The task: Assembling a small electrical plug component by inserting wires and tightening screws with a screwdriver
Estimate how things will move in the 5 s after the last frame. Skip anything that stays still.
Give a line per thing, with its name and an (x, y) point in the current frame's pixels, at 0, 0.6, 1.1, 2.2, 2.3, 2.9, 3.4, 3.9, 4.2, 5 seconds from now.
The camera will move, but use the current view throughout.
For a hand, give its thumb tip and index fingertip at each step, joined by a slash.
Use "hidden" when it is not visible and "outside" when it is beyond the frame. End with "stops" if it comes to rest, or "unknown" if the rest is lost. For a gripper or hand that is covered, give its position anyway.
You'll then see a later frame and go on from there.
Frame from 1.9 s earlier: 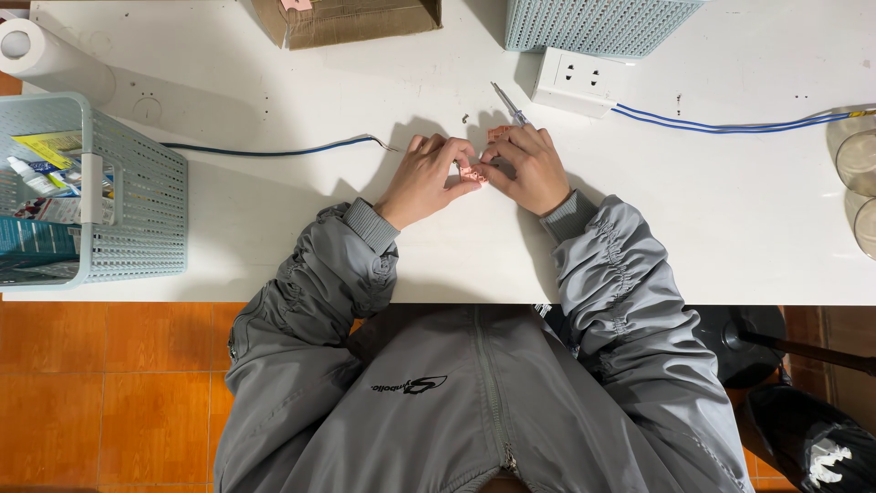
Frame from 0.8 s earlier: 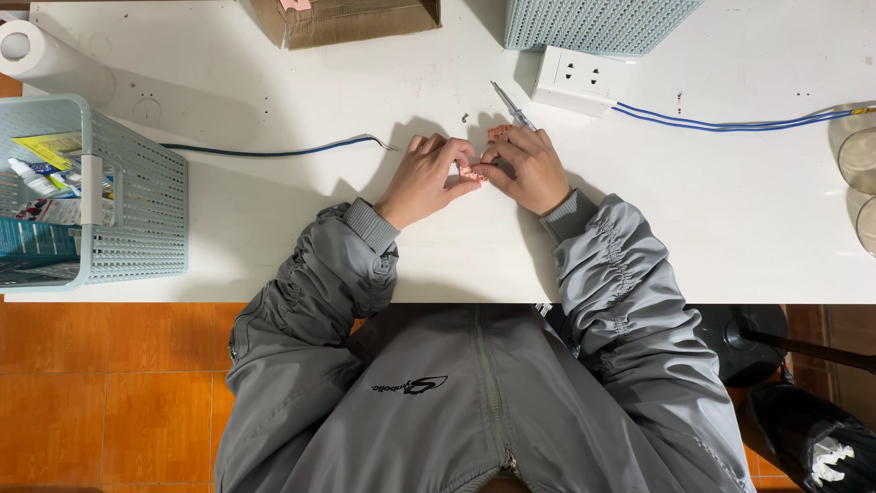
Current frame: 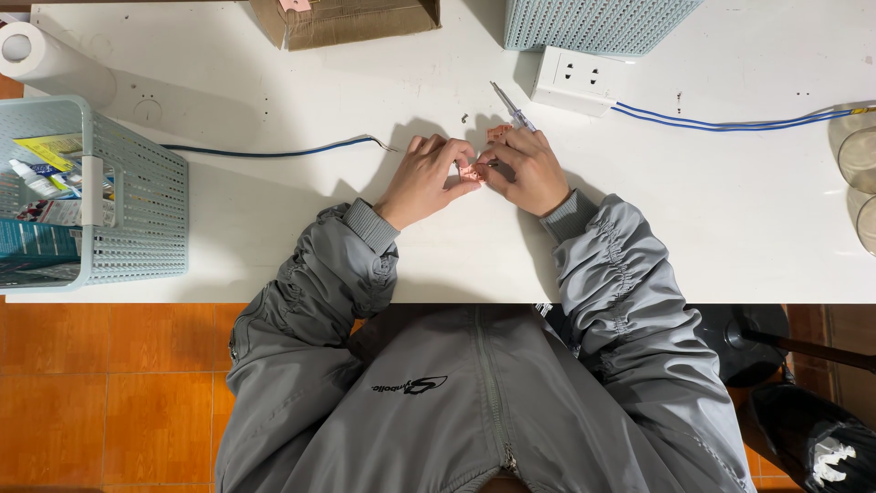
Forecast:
dark blue two-wire cable: (274, 153) (274, 153) (274, 153) (271, 157) (272, 158) (287, 140) (305, 150) (307, 150) (308, 151) (303, 159)
left hand: (474, 186)/(470, 155) (474, 186)/(470, 155) (473, 186)/(471, 154) (374, 149)/(371, 136) (374, 149)/(368, 143) (412, 113)/(413, 129) (437, 134)/(436, 145) (455, 153)/(462, 150) (465, 156)/(465, 156) (470, 158)/(467, 162)
right hand: (477, 168)/(486, 162) (477, 168)/(489, 162) (477, 167)/(487, 162) (490, 178)/(494, 147) (487, 188)/(490, 154) (478, 185)/(485, 151) (490, 156)/(490, 146) (484, 159)/(489, 153) (484, 157)/(488, 154) (471, 164)/(475, 156)

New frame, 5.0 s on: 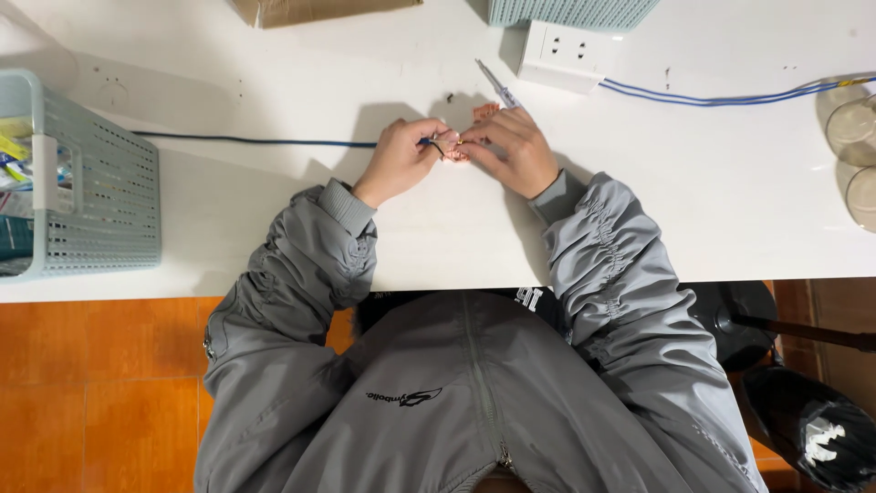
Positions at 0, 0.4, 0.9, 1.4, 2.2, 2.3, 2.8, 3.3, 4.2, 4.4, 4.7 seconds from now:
brass plug pin: (466, 139) (466, 139) (482, 126) (471, 133) (464, 141) (465, 143) (466, 147) (467, 147) (464, 145) (463, 144) hidden
left hand: (457, 141)/(455, 145) (454, 139)/(455, 146) (445, 142)/(432, 134) (445, 132)/(435, 148) (446, 139)/(439, 152) (447, 139)/(442, 149) (449, 161)/(453, 141) (449, 166)/(456, 147) (448, 164)/(455, 146) (451, 167)/(455, 139) (452, 153)/(456, 137)
right hand: (459, 146)/(462, 137) (461, 145)/(465, 138) (475, 132)/(478, 124) (469, 137)/(473, 130) (463, 143)/(469, 138) (462, 146)/(468, 141) (470, 147)/(469, 143) (474, 147)/(475, 147) (464, 150)/(470, 141) stops

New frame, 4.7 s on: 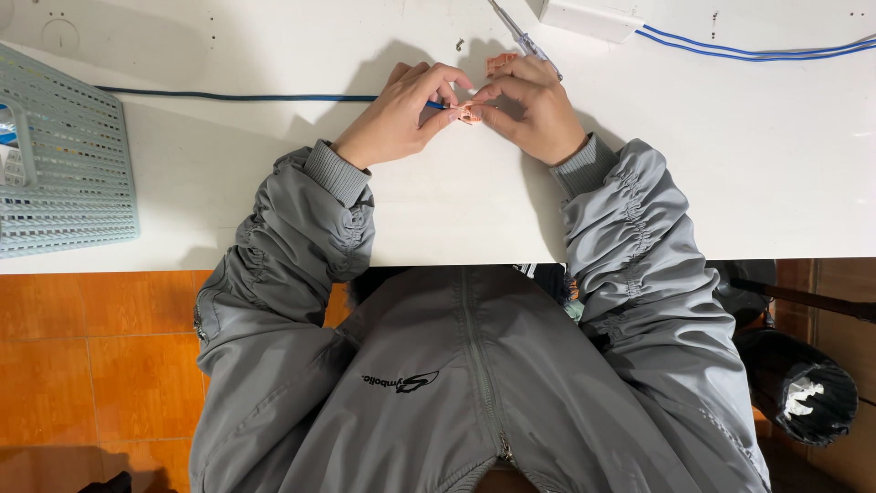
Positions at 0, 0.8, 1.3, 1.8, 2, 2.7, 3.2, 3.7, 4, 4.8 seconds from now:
left hand: (461, 112)/(465, 93) (462, 106)/(467, 88) (457, 97)/(457, 96) (453, 102)/(456, 96) (457, 104)/(458, 89) (460, 98)/(463, 89) (473, 109)/(472, 119) (469, 102)/(472, 111) (469, 103)/(469, 101) (456, 111)/(455, 97)
right hand: (472, 110)/(480, 100) (470, 103)/(478, 95) (469, 123)/(466, 115) (473, 123)/(466, 124) (480, 118)/(471, 128) (470, 125)/(474, 125) (473, 112)/(477, 100) (477, 101)/(475, 92) (480, 94)/(479, 85) (481, 87)/(480, 82)

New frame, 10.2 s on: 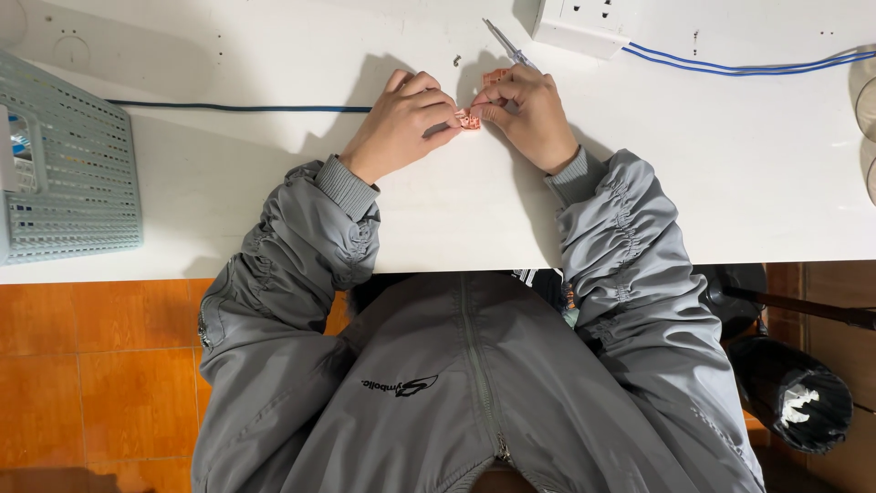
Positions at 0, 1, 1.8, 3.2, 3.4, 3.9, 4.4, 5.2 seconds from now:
right hand: (476, 105)/(474, 102) (467, 111)/(477, 106) (470, 110)/(485, 87) (519, 86)/(525, 80) (518, 94)/(519, 88) (514, 97)/(514, 90) (514, 97)/(515, 90) (508, 105)/(509, 92)

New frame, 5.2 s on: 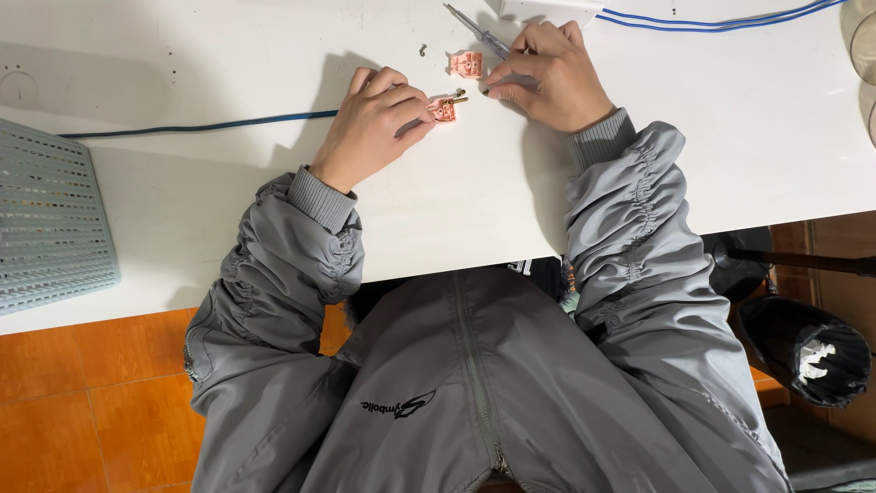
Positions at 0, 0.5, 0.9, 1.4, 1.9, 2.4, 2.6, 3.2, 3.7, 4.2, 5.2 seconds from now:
small metal screw: (485, 93) (480, 95) (477, 98) (447, 102) hidden hidden hidden hidden hidden hidden hidden
left hand: (433, 114)/(422, 120) (436, 117)/(422, 116) (440, 128)/(432, 105) (446, 106)/(451, 114) (439, 108)/(441, 99) (427, 126)/(429, 105) stops
right hand: (484, 93)/(484, 79) (483, 95)/(482, 82) (475, 96)/(478, 92) (450, 106)/(449, 98) (458, 89)/(456, 80) (446, 103)/(446, 95) (446, 101)/(446, 95) (445, 104)/(450, 93) (439, 103)/(450, 95) (444, 105)/(451, 94) (450, 96)/(455, 85)

